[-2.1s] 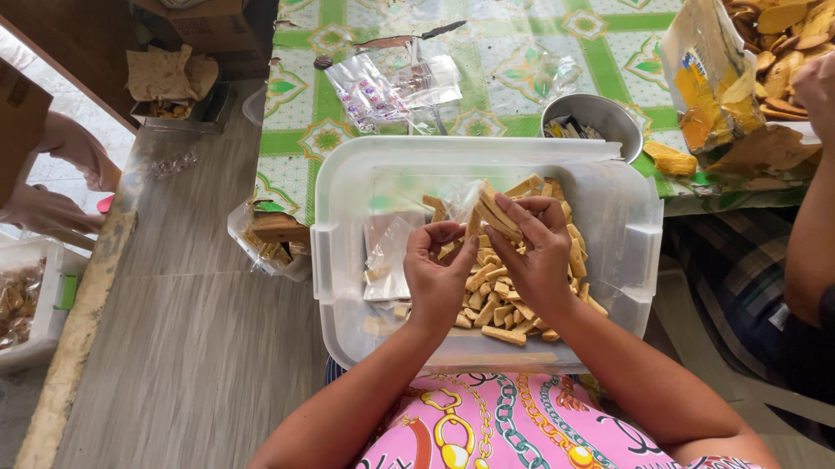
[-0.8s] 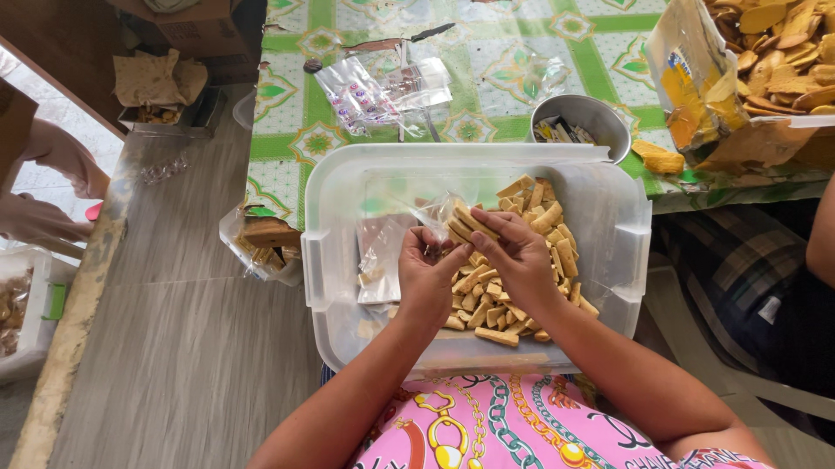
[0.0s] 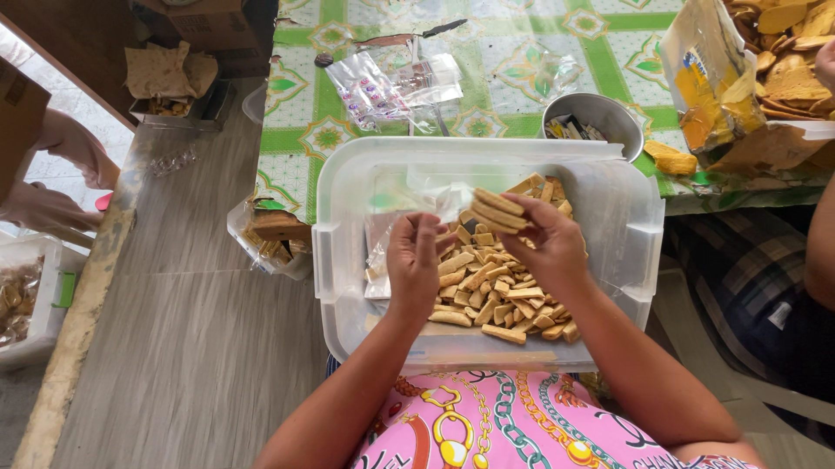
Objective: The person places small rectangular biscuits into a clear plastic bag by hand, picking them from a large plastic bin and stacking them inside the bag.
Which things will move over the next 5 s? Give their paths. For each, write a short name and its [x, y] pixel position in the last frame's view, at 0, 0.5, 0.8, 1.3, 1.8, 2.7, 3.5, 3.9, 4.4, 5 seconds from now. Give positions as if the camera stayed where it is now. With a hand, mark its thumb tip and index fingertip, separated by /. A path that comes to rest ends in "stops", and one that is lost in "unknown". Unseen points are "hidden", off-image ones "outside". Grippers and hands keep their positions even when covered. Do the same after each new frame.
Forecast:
clear plastic bag: [441, 208] [441, 219] [437, 232] [443, 226] [442, 237] [474, 233] [495, 245] [489, 239] [421, 200] [423, 201]
stack of rectangular biscuits: [498, 211] [486, 232] [489, 238] [487, 234] [474, 246] hidden [467, 230] [460, 235] [391, 207] [394, 208]
left hand: [438, 224]/[438, 224] [461, 253]/[457, 209] [478, 267]/[493, 225] [461, 260]/[462, 241] [462, 264]/[456, 217] [528, 280]/[539, 234] [480, 221]/[491, 191] [450, 210]/[463, 184] [368, 181]/[379, 155] [374, 183]/[385, 160]
right hand: [500, 236]/[505, 197] [497, 259]/[491, 216] [482, 265]/[479, 224] [492, 254]/[490, 219] [481, 268]/[480, 230] [501, 245]/[491, 228] [473, 263]/[493, 216] [478, 263]/[475, 221] [476, 286]/[469, 271] [483, 256]/[480, 249]

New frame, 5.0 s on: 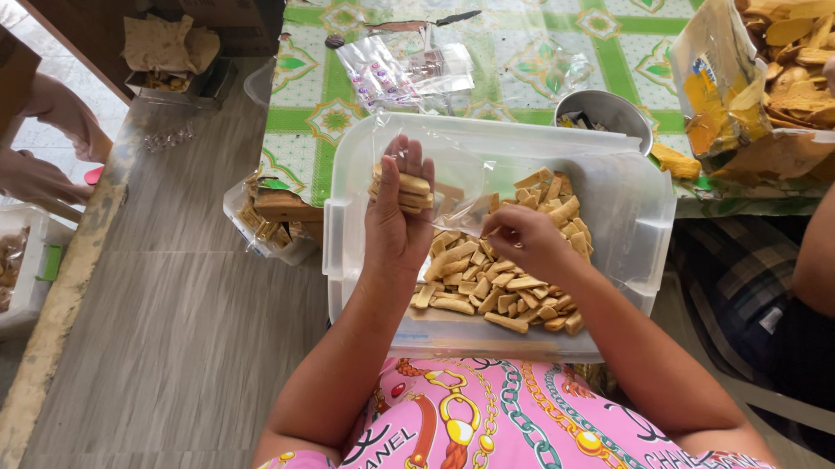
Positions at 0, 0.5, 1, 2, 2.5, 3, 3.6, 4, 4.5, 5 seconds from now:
clear plastic bag: [433, 185] [436, 189] [438, 181] [461, 216] [433, 198] [433, 187] [436, 191] [427, 184] [435, 191] [448, 200]
stack of rectangular biscuits: [403, 190] [406, 192] [405, 187] [434, 211] [408, 201] [405, 196] [408, 197] [401, 191] [407, 197] [423, 204]
rectangular biscuit: hidden hidden hidden hidden hidden [530, 181] [525, 218] [542, 210] hidden hidden
left hand: [386, 164]/[396, 141] [385, 164]/[401, 142] [387, 159]/[402, 137] [433, 189]/[439, 170] [400, 178]/[401, 160] [397, 174]/[397, 157] [399, 172]/[403, 157] [392, 169]/[394, 153] [395, 176]/[397, 160] [417, 183]/[419, 168]
right hand: [488, 244]/[485, 238] [426, 268]/[427, 260] [552, 223]/[545, 203] [498, 217]/[498, 199] [443, 219]/[434, 206] [522, 210]/[511, 194] [553, 229]/[561, 220] [562, 228]/[558, 196] [527, 203]/[524, 203] [457, 271]/[469, 238]

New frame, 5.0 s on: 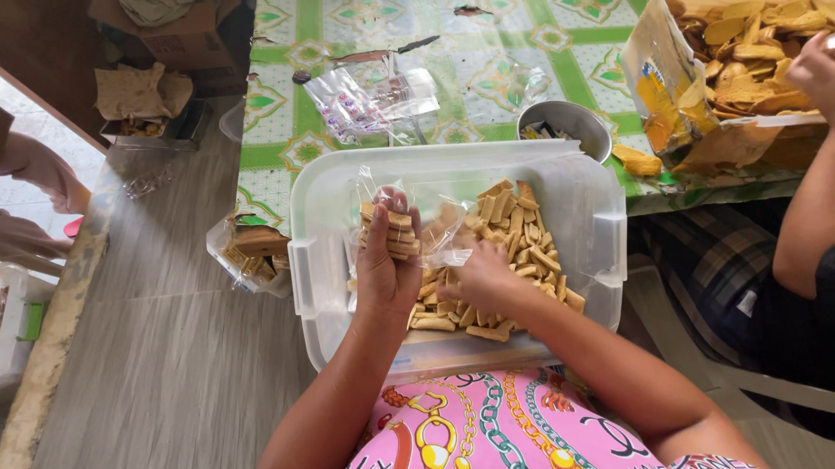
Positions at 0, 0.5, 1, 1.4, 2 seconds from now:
clear plastic bag: [415, 224] [409, 223] [408, 222] [410, 223] [445, 239]
stack of rectangular biscuits: [390, 231] [385, 229] [383, 232] [385, 231] [431, 248]
rectangular biscuit: hidden hidden [469, 238] [499, 240] hidden
left hand: [381, 211]/[384, 195] [377, 208]/[379, 194] [374, 212]/[376, 195] [375, 212]/[378, 193] [417, 227]/[426, 205]
right hand: [436, 290]/[445, 256] [493, 252]/[488, 249] [476, 245]/[477, 238] [517, 252]/[510, 232] [471, 255]/[483, 232]

